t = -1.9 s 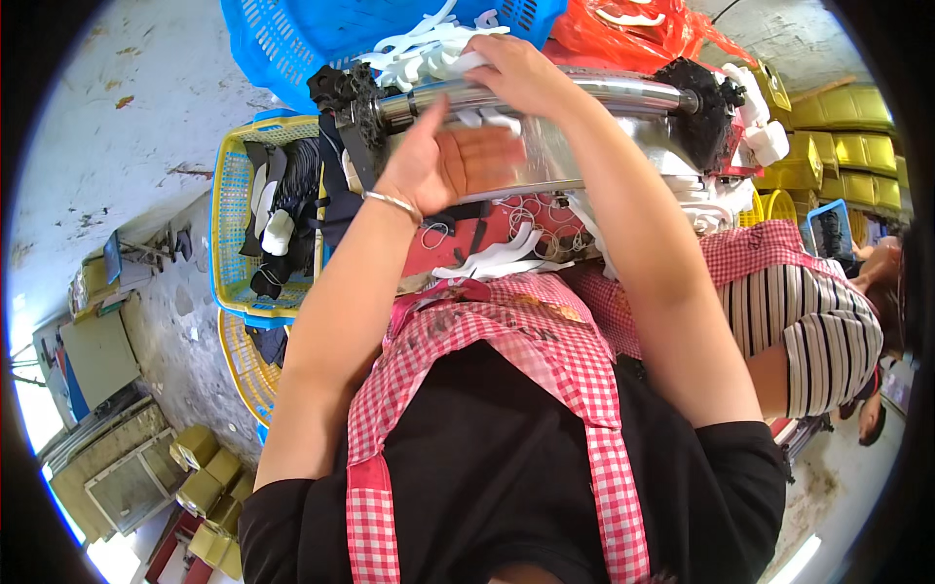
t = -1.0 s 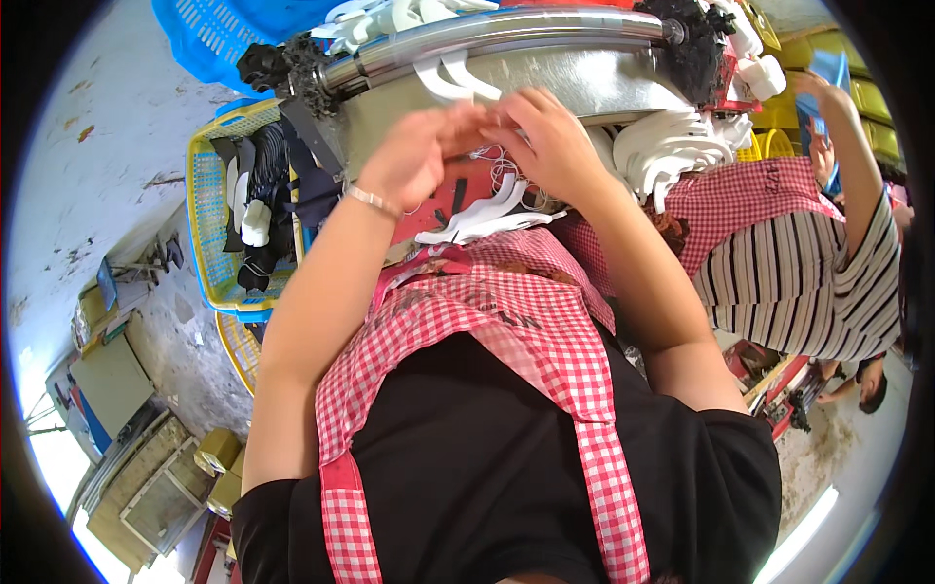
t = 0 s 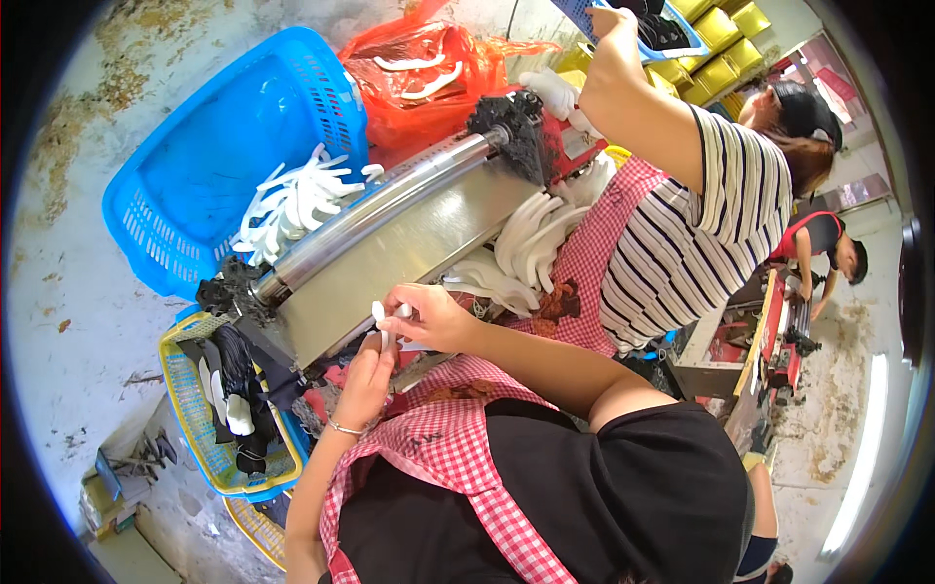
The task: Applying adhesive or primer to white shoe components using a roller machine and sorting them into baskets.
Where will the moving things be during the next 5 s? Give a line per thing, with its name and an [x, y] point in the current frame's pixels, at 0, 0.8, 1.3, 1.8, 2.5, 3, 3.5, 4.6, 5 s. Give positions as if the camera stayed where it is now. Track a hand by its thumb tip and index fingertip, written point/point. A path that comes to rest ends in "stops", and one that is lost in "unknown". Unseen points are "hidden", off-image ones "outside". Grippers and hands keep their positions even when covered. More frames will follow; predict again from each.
pair of curved white strips: [390, 324] [373, 337] [381, 271] [340, 236] [353, 255] hidden hidden hidden hidden
pair of curved white strips: [403, 342] [403, 342] [403, 342] [403, 342] [403, 342] [426, 339] [380, 323] [339, 251] [343, 264]
left hand: [398, 350]/[392, 342] [390, 346]/[399, 334] [359, 245]/[374, 241] [351, 239]/[373, 240] [404, 308]/[407, 306] [405, 346]/[407, 322] [392, 339]/[406, 326] [367, 264]/[376, 264] [374, 266]/[387, 269]
right hand: [384, 326]/[389, 308] [357, 303]/[347, 289] [296, 233]/[308, 226] [342, 313]/[355, 298] [428, 302]/[430, 290] [468, 336]/[467, 333] [397, 297]/[378, 268] [355, 333]/[366, 311] [365, 324]/[370, 300]

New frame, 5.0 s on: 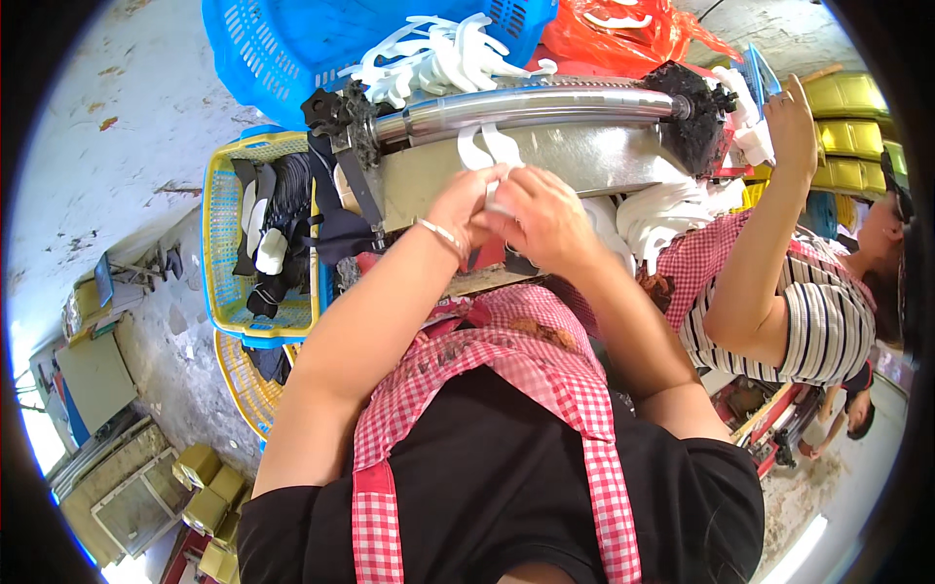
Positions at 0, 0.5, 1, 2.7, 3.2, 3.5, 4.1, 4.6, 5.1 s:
pile of curved white strips: [435, 58] [435, 58] [438, 86] [158, 206] [223, 435] [281, 412] [291, 395] [284, 404] [284, 404]
stack of small white pads: [270, 251] [270, 251] [270, 251] [270, 251] [270, 251] [270, 251] [270, 251] [260, 300] [397, 372]
left hand: [506, 165]/[518, 174] [426, 239]/[457, 214] [394, 43]/[362, 59] unknown
right hand: [483, 223]/[501, 201] [503, 9]/outside [452, 44]/[494, 47] [116, 172]/[133, 211] [193, 418]/[208, 422] [262, 408]/[268, 387] [273, 389]/[265, 384] [286, 296]/[258, 286] [426, 361]/[409, 351]

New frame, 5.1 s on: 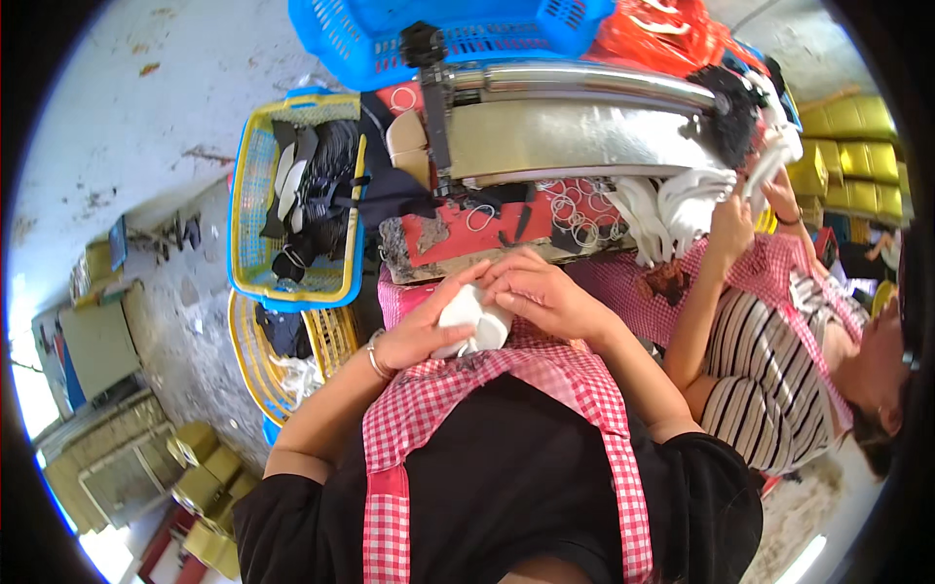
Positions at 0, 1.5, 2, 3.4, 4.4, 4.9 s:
stack of small white pads: [472, 318] [467, 287] [461, 289] [520, 262] [509, 246] [488, 242]
black adjustment knob: [422, 44] hidden [429, 42] [445, 32] stops
small white pad: hidden hidden hidden [539, 131] [506, 52] [495, 11]
left hand: [476, 333]/[482, 258] [458, 273]/[467, 257] [452, 278]/[470, 254] [520, 240]/[531, 232] [506, 222]/[506, 220] [480, 220]/[483, 221]
right hand: [507, 307]/[491, 293] [392, 59]/[413, 29] [446, 74]/[429, 63] [555, 141]/[550, 142] [514, 31]/[532, 30] [502, 29]/[509, 29]

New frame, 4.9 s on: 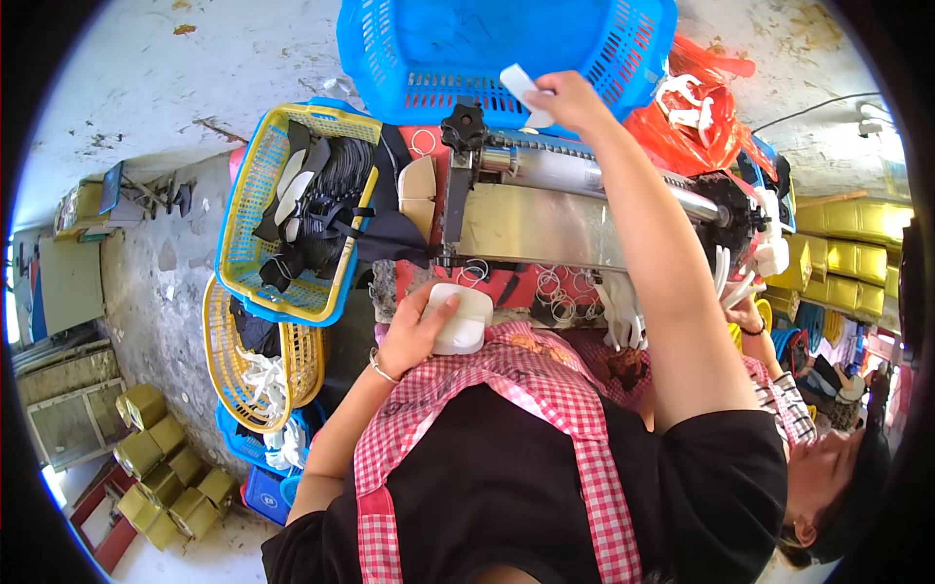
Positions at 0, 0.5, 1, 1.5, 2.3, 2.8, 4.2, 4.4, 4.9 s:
stack of small white pads: [457, 318] [486, 329] [473, 341] [485, 286] [483, 280] [486, 278] [439, 368] [436, 332] [475, 312]
small white pad: [522, 88] [568, 212] [574, 217] [543, 137] hidden hidden hidden hidden hidden
left hand: [454, 300]/[457, 297] [488, 318]/[495, 307] [479, 333]/[492, 318] [487, 273]/[487, 262] [483, 261]/[485, 257] [485, 260]/[492, 252] [441, 344]/[460, 330] [436, 311]/[446, 300] [485, 294]/[486, 278]
right hand: [523, 108]/[530, 108] [566, 198]/[571, 195] [587, 218]/[590, 217] [531, 244]/[537, 234] [506, 261]/[508, 250] [524, 230]/[523, 235] [427, 247]/[435, 264] [441, 272]/[441, 285] [500, 289]/[505, 277]

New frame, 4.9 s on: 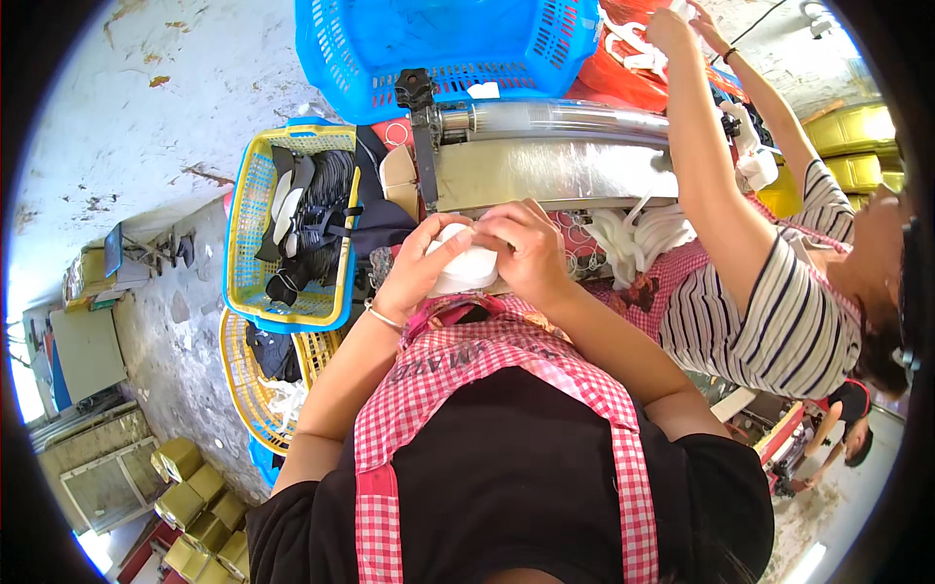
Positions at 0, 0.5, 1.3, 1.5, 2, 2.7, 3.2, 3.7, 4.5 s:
stack of small white pads: [465, 260] [481, 232] [483, 221] [480, 218] [490, 216] [487, 233] [496, 225] [490, 226] [491, 234]
small white pad: hidden hidden [501, 167] [505, 138] [534, 139] hidden hidden hidden hidden
left hand: [470, 238]/[470, 228] [476, 217]/[484, 218] [479, 202]/[487, 207] [472, 197]/[482, 208] [482, 192]/[490, 210] [470, 184]/[490, 202] [492, 206]/[499, 201] [484, 213]/[491, 204] [486, 226]/[495, 218]
right hand: [484, 231]/[485, 219] [503, 182]/[504, 191] [509, 169]/[514, 179] [503, 149]/[505, 162] [532, 148]/[530, 162] [492, 206]/[497, 202] [508, 191]/[513, 191] [502, 192]/[503, 201] [510, 173]/[509, 186]

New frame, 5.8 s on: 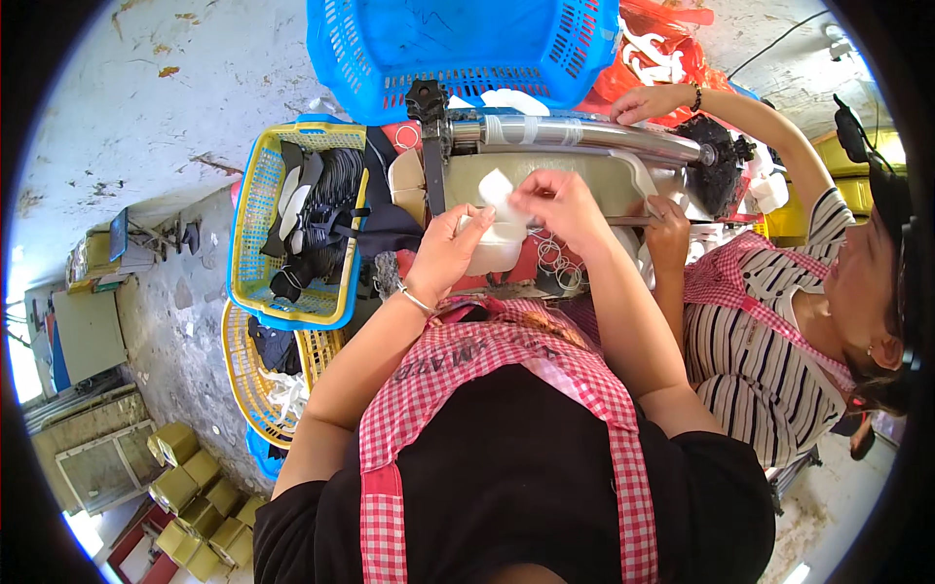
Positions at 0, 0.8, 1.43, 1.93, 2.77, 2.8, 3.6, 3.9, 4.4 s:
stack of small white pads: [497, 237] [492, 246] [465, 212] [473, 206] [470, 213] [469, 211] [468, 203] [463, 211] [474, 212]
left hand: [488, 213]/[493, 222] [493, 230]/[487, 232] [473, 194]/[465, 192] [467, 194]/[467, 196] [459, 190]/[457, 198] [460, 189]/[458, 198] [473, 196]/[455, 194] [463, 200]/[449, 178] [473, 197]/[477, 198]
right hand: [513, 194]/[518, 198] [507, 220]/[515, 219] [483, 201]/[485, 185] [489, 193]/[497, 195] [489, 183]/[495, 180] [495, 175]/[501, 177] [507, 141]/[503, 155] [478, 187]/[481, 181] [493, 183]/[494, 187]

